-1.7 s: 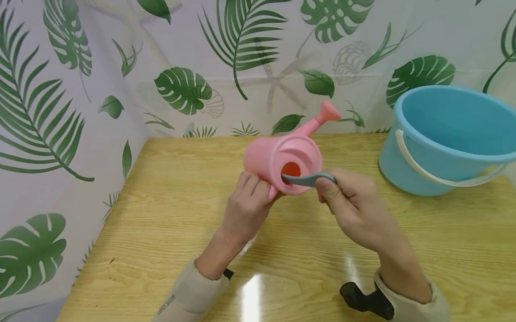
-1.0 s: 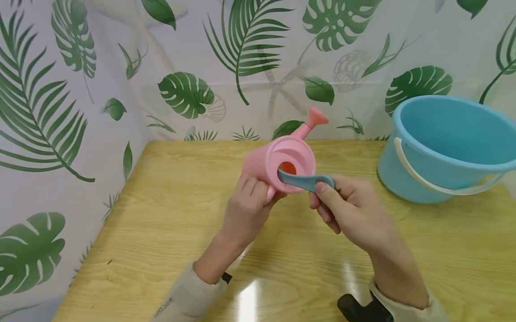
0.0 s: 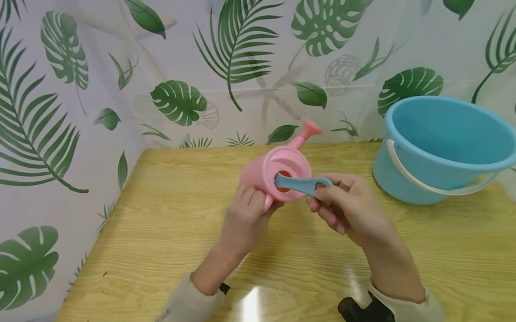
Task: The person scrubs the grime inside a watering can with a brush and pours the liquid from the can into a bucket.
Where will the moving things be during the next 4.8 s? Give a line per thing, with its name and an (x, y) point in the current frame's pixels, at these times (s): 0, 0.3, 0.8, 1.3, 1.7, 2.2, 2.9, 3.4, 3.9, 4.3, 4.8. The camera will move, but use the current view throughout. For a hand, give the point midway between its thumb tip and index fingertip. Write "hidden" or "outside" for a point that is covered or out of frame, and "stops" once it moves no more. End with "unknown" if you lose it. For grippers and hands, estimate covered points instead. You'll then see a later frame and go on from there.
pink watering can: (277, 173) (280, 177) (281, 178) (283, 179) (285, 180) (285, 180) (284, 179) (285, 180) (283, 179) (282, 180) (290, 186)
blue scrub brush: (296, 184) (291, 188) (292, 191) (296, 192) (304, 190) (307, 188) (294, 191) (295, 190) (294, 192) (298, 190) (306, 193)
left hand: (281, 202) (285, 203) (285, 206) (286, 206) (288, 207) (287, 208) (284, 207) (285, 206) (283, 206) (284, 207) (287, 211)
right hand: (313, 194) (305, 198) (308, 200) (313, 202) (325, 198) (328, 194) (313, 195) (313, 194) (313, 195) (317, 193) (318, 196)

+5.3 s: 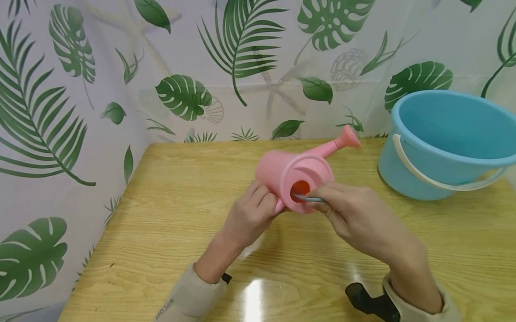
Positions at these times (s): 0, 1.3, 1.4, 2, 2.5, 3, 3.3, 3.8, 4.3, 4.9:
blue scrub brush: (304, 198) (303, 203) (299, 200) (307, 208) (300, 198) (310, 213) (305, 210) (298, 213) (297, 199) (309, 202)
left hand: (287, 202) (281, 200) (282, 202) (280, 201) (287, 204) (286, 207) (287, 207) (281, 202) (290, 207) (297, 211)
right hand: (310, 202) (323, 215) (318, 212) (323, 214) (315, 207) (316, 219) (310, 213) (301, 216) (309, 209) (318, 208)

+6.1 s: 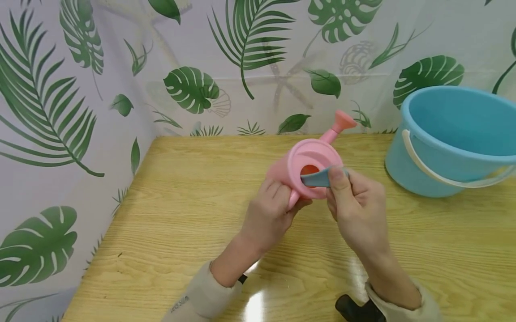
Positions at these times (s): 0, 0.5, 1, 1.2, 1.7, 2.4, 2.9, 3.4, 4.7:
pink watering can: (306, 169) (318, 179) (308, 174) (303, 173) (299, 170) (295, 168) (300, 169) (299, 169) (310, 182)
blue scrub brush: (318, 180) (328, 192) (326, 181) (317, 183) (313, 185) (317, 179) (319, 177) (320, 176) (322, 188)
left hand: (307, 196) (309, 205) (303, 199) (297, 198) (295, 195) (294, 191) (299, 197) (300, 195) (306, 206)
right hand: (330, 181) (332, 198) (329, 182) (328, 184) (323, 192) (330, 184) (332, 183) (335, 185) (339, 193)

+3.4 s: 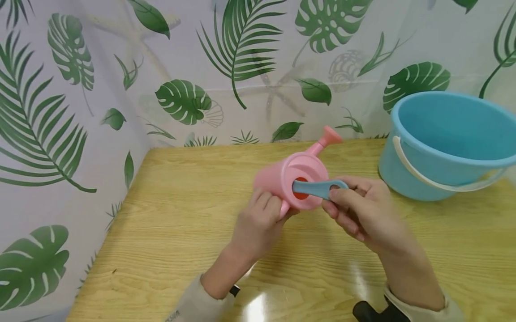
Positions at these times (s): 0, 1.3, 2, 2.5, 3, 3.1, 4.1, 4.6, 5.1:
pink watering can: (292, 180) (304, 192) (305, 191) (297, 183) stops
blue scrub brush: (313, 188) (315, 199) (318, 198) (308, 194) (312, 192) stops
left hand: (294, 206) (300, 216) (299, 217) (294, 211) stops

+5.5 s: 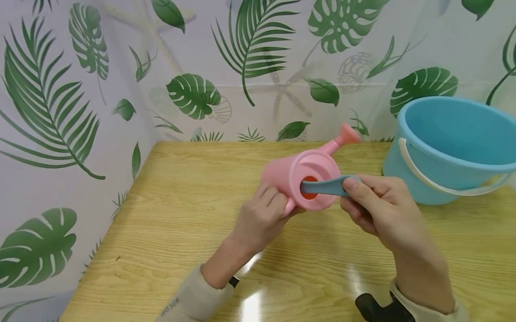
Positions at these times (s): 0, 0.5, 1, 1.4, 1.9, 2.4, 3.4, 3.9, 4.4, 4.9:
blue scrub brush: (323, 187) (324, 187) (326, 184) (317, 186) (306, 205) (310, 211) (318, 215) (318, 212) (317, 211) (314, 189)
left hand: (299, 206) (299, 206) (297, 204) (294, 203) (286, 199) (287, 199) (291, 204) (288, 202) (288, 201) (284, 198)
right hand: (343, 193) (345, 194) (348, 192) (321, 190) (313, 207) (319, 222) (326, 219) (327, 214) (323, 214) (321, 193)

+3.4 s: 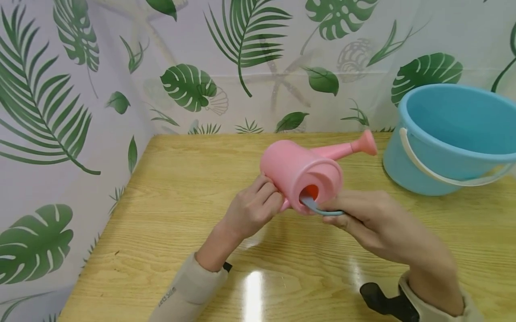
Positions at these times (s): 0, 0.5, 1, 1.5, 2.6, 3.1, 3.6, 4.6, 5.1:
pink watering can: (301, 174) (297, 170) (297, 171) (292, 168) (297, 173) (298, 174) (300, 175) (302, 175) (295, 170)
blue scrub brush: (315, 208) (316, 206) (314, 205) (311, 182) (304, 205) (305, 206) (308, 207) (310, 202) (312, 184)
right hand: (323, 212) (324, 207) (321, 207) (318, 186) (316, 205) (314, 208) (318, 209) (320, 205) (327, 183)

